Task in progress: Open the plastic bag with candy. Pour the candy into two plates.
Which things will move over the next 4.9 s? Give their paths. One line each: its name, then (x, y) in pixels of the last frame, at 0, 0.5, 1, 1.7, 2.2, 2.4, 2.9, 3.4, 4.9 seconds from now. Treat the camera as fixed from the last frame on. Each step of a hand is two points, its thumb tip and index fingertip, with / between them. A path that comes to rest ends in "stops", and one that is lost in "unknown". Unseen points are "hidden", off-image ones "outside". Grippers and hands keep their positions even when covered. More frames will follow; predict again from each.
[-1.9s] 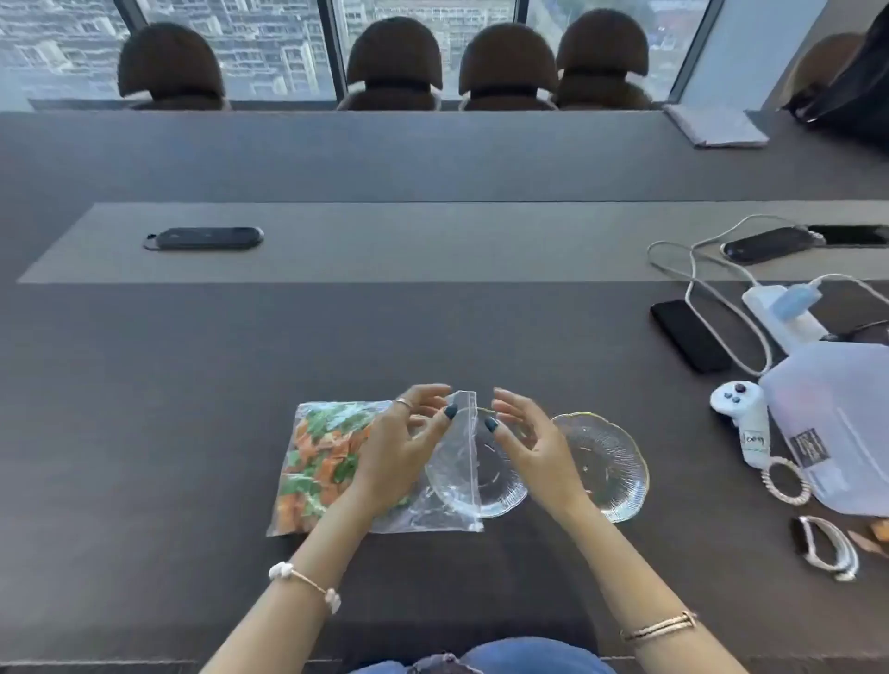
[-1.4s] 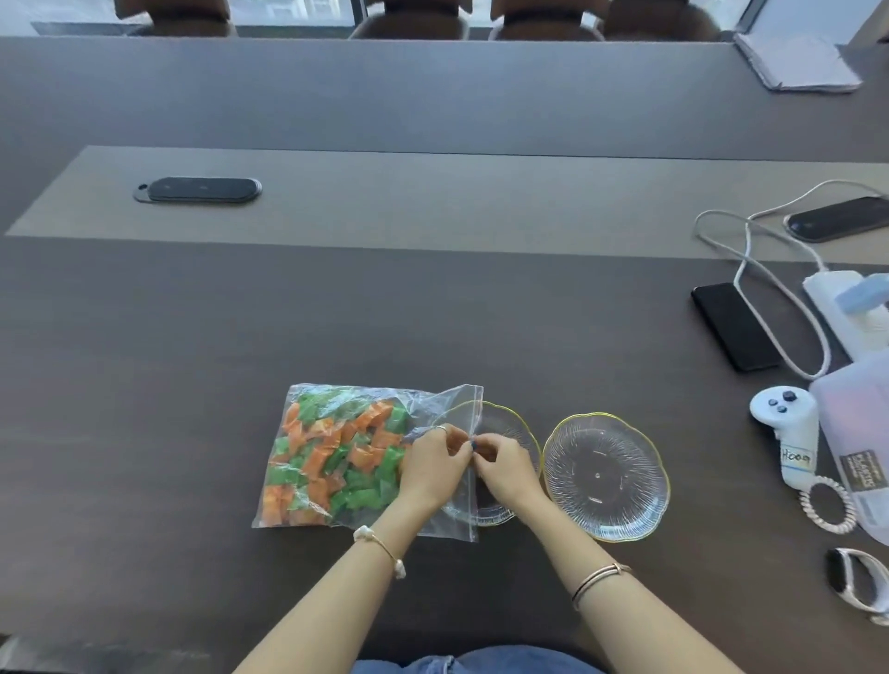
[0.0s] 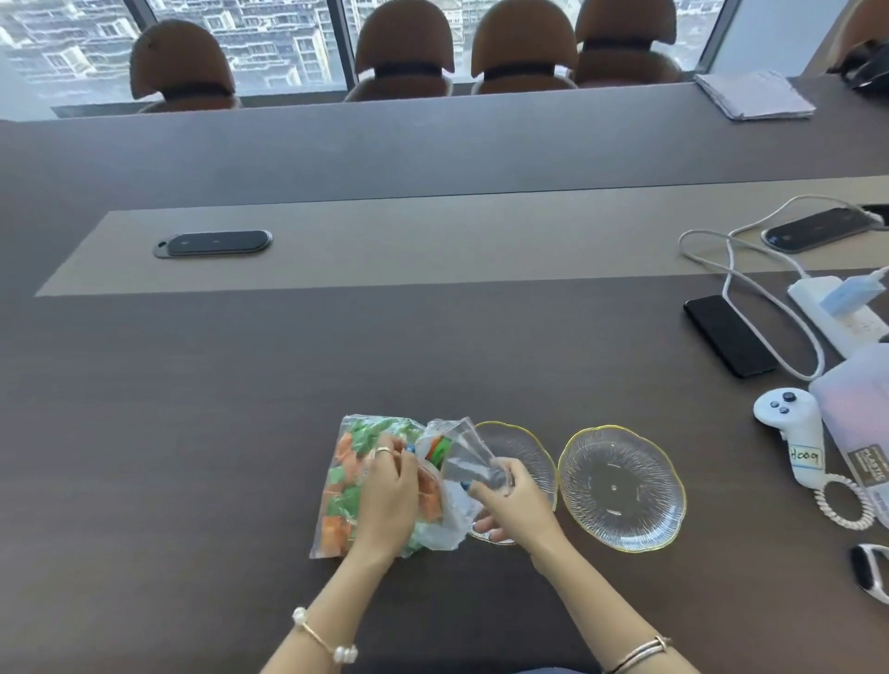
clear plastic zip bag: (406, 485) (415, 490) (404, 483) (429, 467) (393, 459) (387, 461) (393, 464) (422, 442) (616, 416)
left hand: (405, 448)/(417, 456) (371, 441)/(376, 447) (340, 459)/(348, 456) (349, 398)/(357, 396) (297, 419)/(301, 414) (295, 431)/(293, 430) (292, 426)/(295, 417) (314, 399)/(317, 395) (617, 333)/(637, 313)
right hand: (473, 487)/(480, 472) (504, 478)/(521, 461) (470, 445)/(461, 453) (536, 444)/(527, 446) (493, 408)/(489, 414) (490, 400)/(484, 402) (504, 424)/(500, 430) (564, 399)/(551, 401) (718, 446)/(709, 441)

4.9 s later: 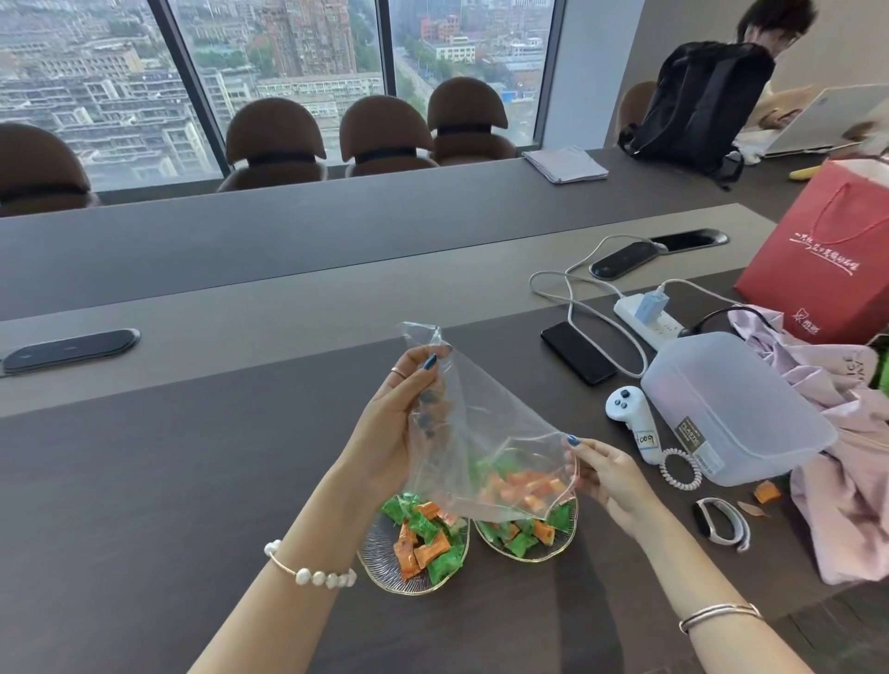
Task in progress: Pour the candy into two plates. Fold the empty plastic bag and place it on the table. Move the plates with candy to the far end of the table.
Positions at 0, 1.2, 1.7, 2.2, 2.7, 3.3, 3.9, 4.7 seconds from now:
clear plastic zip bag: (479, 442) (373, 485) (205, 573) (211, 614) (186, 609) (170, 615) stops
gold-rimmed glass plate: (414, 539) (414, 539) (414, 539) (414, 539) (414, 539) (414, 539) (414, 539) (377, 441)
gold-rimmed glass plate: (525, 510) (525, 510) (525, 510) (525, 510) (525, 510) (525, 510) (525, 510) (478, 414)
left hand: (442, 372)/(450, 353) (230, 467)/(229, 452) (38, 590)/(48, 578) (53, 641)/(54, 621) (138, 559)/(139, 537) (396, 500)/(401, 490) (368, 564)/(345, 553) (351, 492)/(353, 476)
right hand: (569, 448)/(562, 445) (480, 428)/(477, 421) (286, 492)/(285, 491) (284, 554)/(285, 559) (304, 544)/(313, 516) (525, 501)/(522, 483) (567, 512)/(572, 491) (520, 441)/(509, 428)

